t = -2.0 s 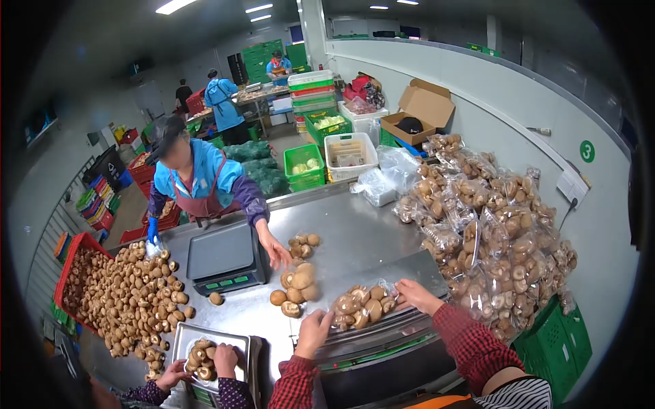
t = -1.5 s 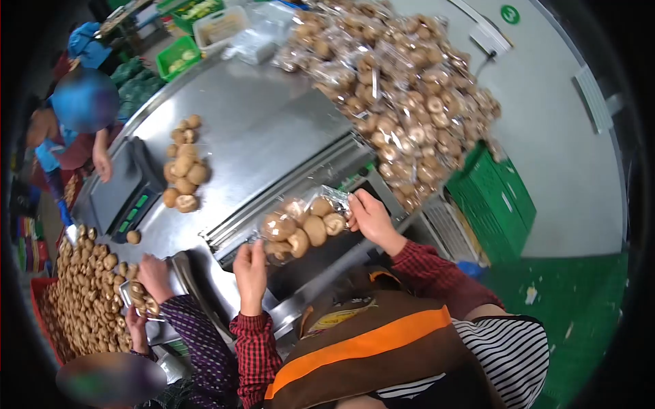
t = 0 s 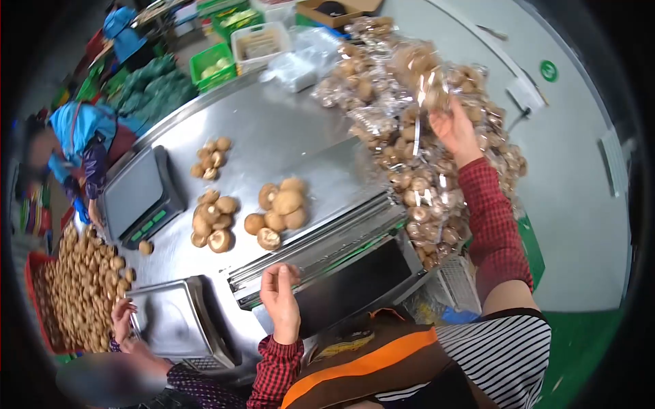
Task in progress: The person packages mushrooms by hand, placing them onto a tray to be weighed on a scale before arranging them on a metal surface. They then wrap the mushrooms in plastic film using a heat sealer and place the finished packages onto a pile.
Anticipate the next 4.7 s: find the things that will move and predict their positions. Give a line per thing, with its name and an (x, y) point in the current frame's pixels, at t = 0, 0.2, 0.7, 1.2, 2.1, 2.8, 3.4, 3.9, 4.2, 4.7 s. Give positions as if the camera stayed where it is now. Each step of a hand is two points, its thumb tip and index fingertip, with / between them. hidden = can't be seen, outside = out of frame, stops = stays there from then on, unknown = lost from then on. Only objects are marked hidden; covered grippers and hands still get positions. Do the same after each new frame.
clear tray of mushrooms: (278, 212) (278, 212) (278, 212) (278, 212) (291, 215) (288, 227) (354, 306) (368, 360) (363, 349) hidden
clear plastic wrapping film: hidden hidden hidden (312, 269) (288, 205) hidden hidden hidden hidden hidden
left hand: (284, 269)/(288, 269) (270, 259)/(250, 253) (268, 251)/(246, 235) (250, 288)/(256, 305) (260, 212)/(248, 203) (253, 249)/(252, 255) (303, 299)/(299, 310) (342, 345)/(348, 325) (354, 310)/(387, 315) (208, 266)/(181, 262)
right hand: (439, 104)/(428, 97) (336, 137)/(328, 135) (328, 186)/(330, 174) (371, 228)/(380, 240) (299, 176)/(314, 181) (330, 186)/(326, 193) (409, 286)/(409, 291) (361, 338)/(351, 344) (375, 314)/(364, 294) (365, 75)/(359, 78)

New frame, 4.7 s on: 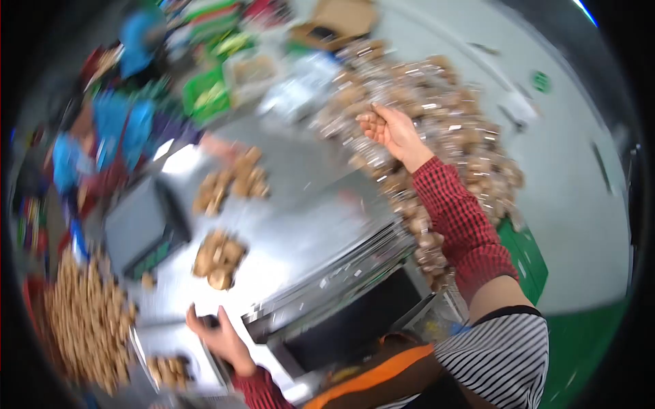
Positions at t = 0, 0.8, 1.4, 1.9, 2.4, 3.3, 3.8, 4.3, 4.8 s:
clear tray of mushrooms: (218, 259) (295, 255) (292, 261) (294, 254) (292, 253) (370, 330) (395, 377) (386, 122) hidden
clear plastic wrapping film: hidden hidden (319, 307) (283, 239) hidden hidden hidden hidden hidden
left hand: (221, 308)/(193, 305) (305, 276)/(252, 243) (253, 331)/(257, 350) (277, 275)/(253, 246) (254, 278)/(247, 275) (326, 325)/(321, 333) (389, 380)/(406, 367) (299, 303)/(313, 302) (218, 370)/(216, 369)
right hand: (372, 108)/(365, 110) (305, 227)/(300, 215) (381, 253)/(392, 263) (309, 205)/(308, 212) (323, 226)/(331, 225) (418, 306)/(416, 312) (406, 359)/(395, 353) (429, 118)/(411, 122) (224, 227)/(227, 229)

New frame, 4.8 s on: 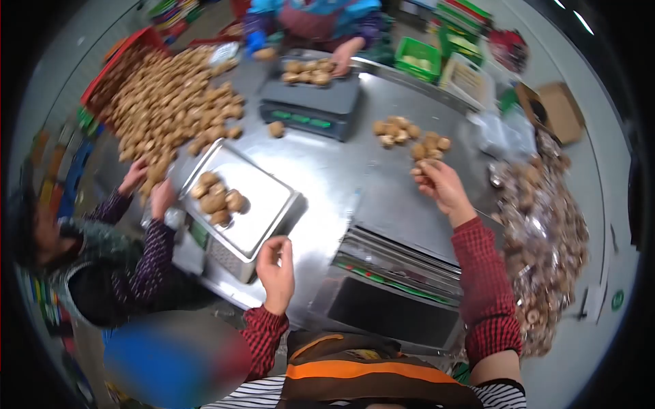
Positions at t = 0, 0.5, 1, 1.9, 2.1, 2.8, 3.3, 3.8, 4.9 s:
clear tray of mushrooms: (217, 198) (227, 199) (249, 198) (446, 228) (448, 228) (450, 227) (450, 227) (448, 230) (407, 334)
clear plastic wrapping film: hidden hidden hidden hidden hidden (420, 272) (450, 213) hidden hidden
left hand: (286, 244)/(283, 242) (207, 171)/(207, 165) (236, 172)/(230, 176) (435, 204)/(423, 197) (432, 204)/(421, 195) (387, 255)/(373, 258) (450, 188)/(443, 187) (436, 205)/(421, 201) (385, 297)/(370, 302)
right hand: (424, 163)/(418, 166) (234, 217)/(241, 227) (272, 197)/(278, 196) (473, 226)/(476, 223) (483, 217)/(485, 211) (464, 280)/(461, 290) (495, 205)/(485, 205) (471, 226)/(471, 240) (440, 349)/(432, 357)

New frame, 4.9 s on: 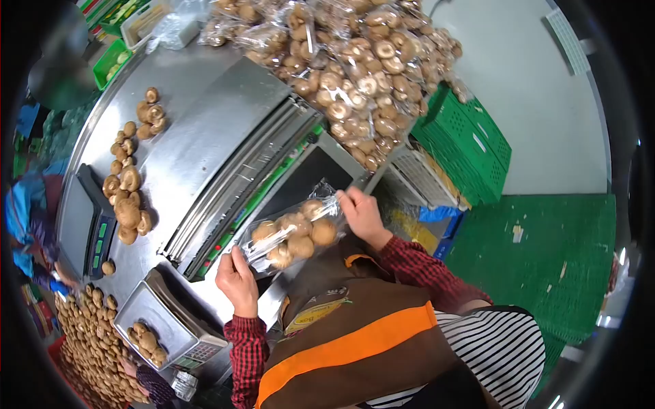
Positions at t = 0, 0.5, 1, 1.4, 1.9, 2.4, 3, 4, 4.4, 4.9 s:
clear tray of mushrooms: (294, 234) (331, 289) (273, 201) hidden hidden hidden hidden hidden hidden hidden
clear tray of mushrooms: (127, 204) (127, 204) (127, 204) (127, 204) (129, 205) (180, 159) (180, 159) (181, 164) (242, 224) (311, 224)
left hand: (235, 248)/(239, 263) (284, 260)/(289, 260) (243, 213)/(278, 200) (175, 234)/(181, 228) (148, 204)/(112, 215) (166, 227)/(143, 224) (84, 240)/(93, 228) (154, 199)/(167, 208) (206, 249)/(218, 268) (270, 218)/(267, 228)
right hand: (341, 193)/(350, 204) (319, 276)/(303, 272) (291, 143)/(287, 147) outside (117, 204)/(113, 189) (237, 117)/(249, 107) (226, 38)/(223, 53) (215, 111)/(218, 119) (289, 173)/(294, 187) (346, 193)/(340, 196)

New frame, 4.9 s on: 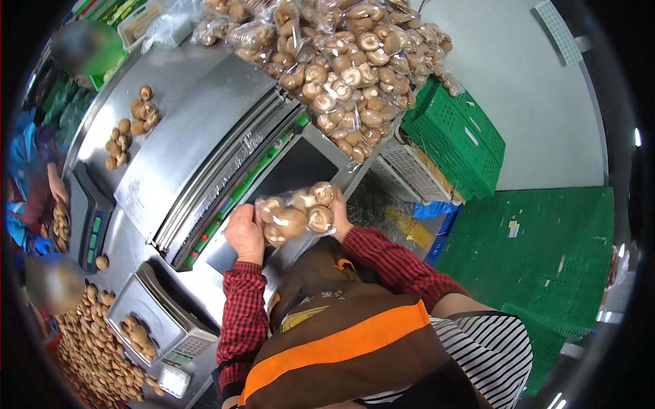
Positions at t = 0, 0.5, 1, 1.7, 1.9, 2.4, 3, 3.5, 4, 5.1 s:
clear tray of mushrooms: (296, 214) (325, 270) outside hidden hidden hidden hidden hidden hidden hidden
clear tray of mushrooms: (61, 225) (61, 225) (61, 225) (135, 184) (172, 156) (173, 156) (173, 156) (178, 159) (207, 187) (298, 284)
clear plastic wrapping film: hidden hidden hidden hidden hidden (204, 188) (154, 146) hidden hidden hidden
left hand: (255, 208)/(252, 218) (277, 246)/(317, 254) (199, 197)/(214, 191) (147, 188)/(104, 196) (182, 182)/(140, 152) (171, 231)/(172, 245) (129, 175)/(132, 166) (159, 196)/(143, 181) (159, 224)/(171, 232) (296, 269)/(309, 272)
right hand: (333, 184)/(327, 188) (350, 237)/(325, 224) outside (114, 183)/(112, 170) (155, 145)/(157, 127) (238, 142)/(256, 138) (179, 83)/(179, 96) (185, 113)/(211, 114) (240, 127)/(239, 141) (315, 230)/(299, 234)

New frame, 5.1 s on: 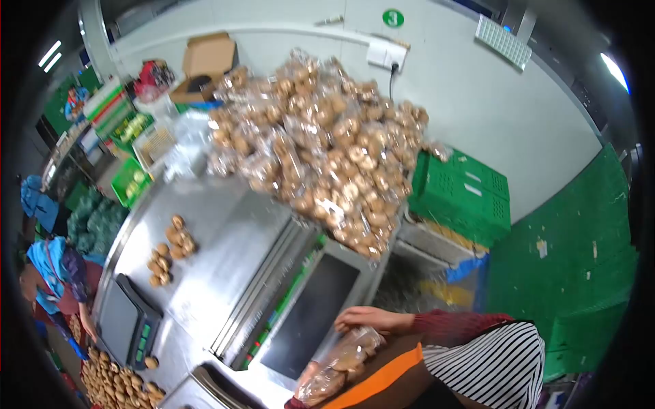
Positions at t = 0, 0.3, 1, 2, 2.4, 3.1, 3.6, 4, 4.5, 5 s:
clear tray of mushrooms: (341, 365) (290, 302) hidden hidden hidden hidden hidden hidden hidden hidden
clear tray of mushrooms: outside outside outside (183, 404) (200, 284) (224, 274) (224, 274) (231, 282) (235, 283) (302, 320)
clear plastic wrapping film: hidden hidden hidden hidden hidden (254, 304) (197, 267) hidden hidden hidden
left hand: (334, 353)/(345, 353) (294, 304)/(302, 296) (215, 380)/(220, 378) outside (215, 311)/(172, 294) (234, 334)/(238, 343) (164, 292)/(168, 285) (229, 311)/(201, 294) (199, 313)/(215, 322) (257, 342)/(269, 353)
right hand: (348, 323)/(336, 329) (300, 269)/(298, 268) (188, 187)/(190, 190) (168, 397)/(168, 375) (193, 269)/(208, 259) (270, 265)/(284, 266) (208, 210)/(203, 218) (222, 240)/(239, 246) (249, 242)/(250, 248) (335, 283)/(338, 290)

